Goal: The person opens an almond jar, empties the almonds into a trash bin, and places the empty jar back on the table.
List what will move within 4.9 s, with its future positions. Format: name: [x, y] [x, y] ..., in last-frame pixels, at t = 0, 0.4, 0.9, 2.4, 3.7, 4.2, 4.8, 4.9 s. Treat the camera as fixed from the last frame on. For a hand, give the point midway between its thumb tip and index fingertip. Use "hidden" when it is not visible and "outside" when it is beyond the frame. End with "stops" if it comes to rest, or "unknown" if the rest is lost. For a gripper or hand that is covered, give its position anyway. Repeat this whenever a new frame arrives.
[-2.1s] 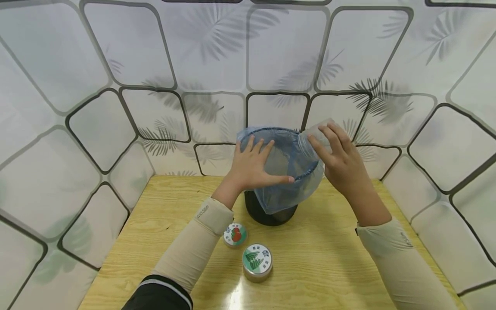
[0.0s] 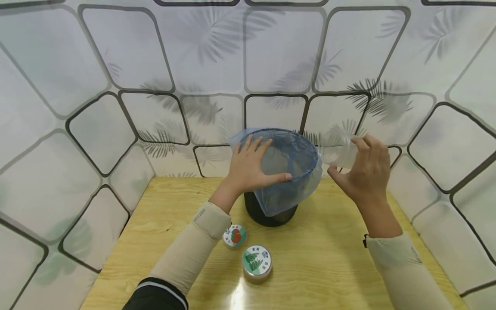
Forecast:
empty clear plastic jar: [339, 149] [345, 156] [349, 169] [344, 204] [338, 212] [338, 214] stops
left hand: [280, 157] [277, 154] [263, 149] [248, 183] [246, 207] [247, 212] [247, 216] [247, 217]
right hand: [345, 150] [350, 156] [354, 170] [343, 202] [337, 211] [337, 213] stops

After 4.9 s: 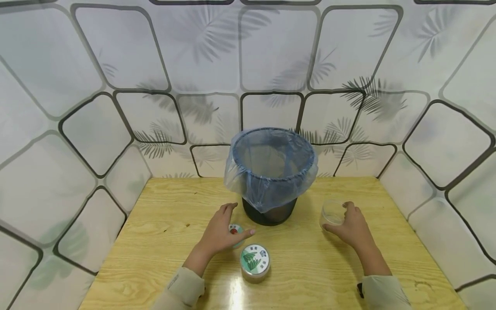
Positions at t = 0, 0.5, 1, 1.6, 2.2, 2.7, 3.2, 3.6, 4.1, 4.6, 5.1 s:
left hand: [245, 216] [246, 220] [246, 224] [248, 231] [251, 232] [251, 233] [252, 236] [253, 238] [254, 238] [255, 240] [255, 244]
right hand: [333, 215] [334, 215] [336, 208] [323, 208] [315, 215] [310, 220] [303, 224] [297, 227] [290, 234] [283, 242] [276, 248]

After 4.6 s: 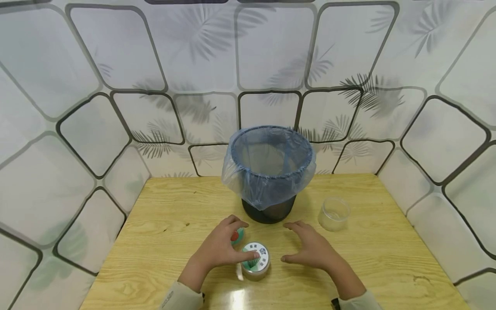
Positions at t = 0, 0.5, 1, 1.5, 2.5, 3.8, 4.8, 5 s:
left hand: [254, 239] [255, 243] [256, 245] [257, 248] [258, 252] [259, 260] [258, 258] [259, 256]
right hand: [282, 240] [275, 246] [271, 252] [267, 257] [264, 262] [260, 264] stops

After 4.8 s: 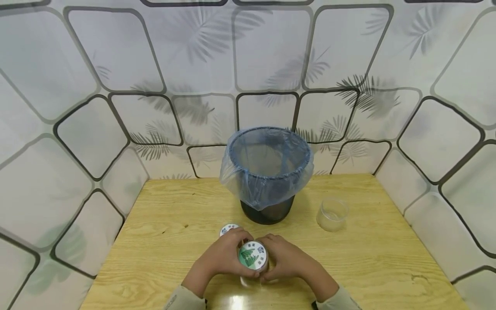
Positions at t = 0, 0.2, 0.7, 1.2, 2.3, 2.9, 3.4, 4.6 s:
clear jar of almonds: [255, 263] [256, 261] [258, 257] [261, 251] [264, 248] [265, 248] stops
jar lid with green tree label: [253, 256] [254, 255] [254, 250] [256, 246] stops
left hand: [257, 258] [258, 256] [261, 252] [263, 248] [265, 245] stops
right hand: [256, 261] [257, 262] [254, 256] [254, 249] [257, 247] stops

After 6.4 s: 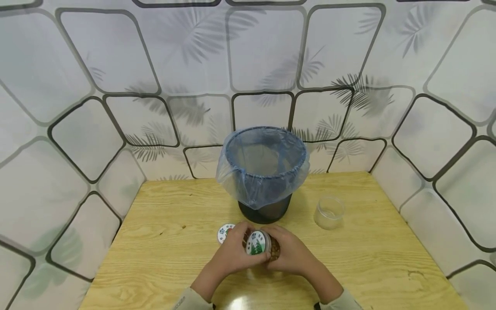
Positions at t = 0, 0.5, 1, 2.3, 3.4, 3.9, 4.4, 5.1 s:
clear jar of almonds: [267, 246] [268, 248] [268, 248] [268, 247] [271, 245] [276, 240] stops
jar lid with green tree label: [257, 244] [259, 247] [258, 247] [253, 242] [247, 241] [244, 237] [244, 239] [255, 251]
left hand: [264, 242] [267, 245] [265, 247] [260, 242] [253, 240] [249, 236] [248, 237] [253, 240]
right hand: [259, 247] [258, 248] [259, 248] [259, 247] [264, 245] [271, 240] stops

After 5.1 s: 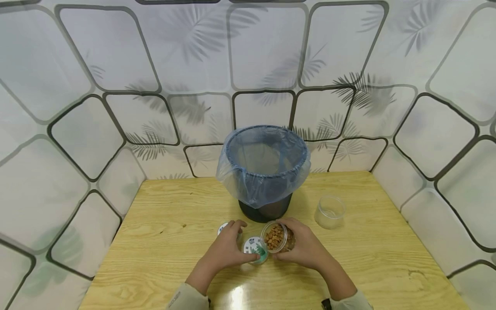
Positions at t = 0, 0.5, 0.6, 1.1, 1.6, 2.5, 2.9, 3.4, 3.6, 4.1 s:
left hand: [254, 239] [255, 234] [254, 233] [253, 230] [249, 218] [236, 202] [229, 191] [217, 175] [213, 166] [220, 150]

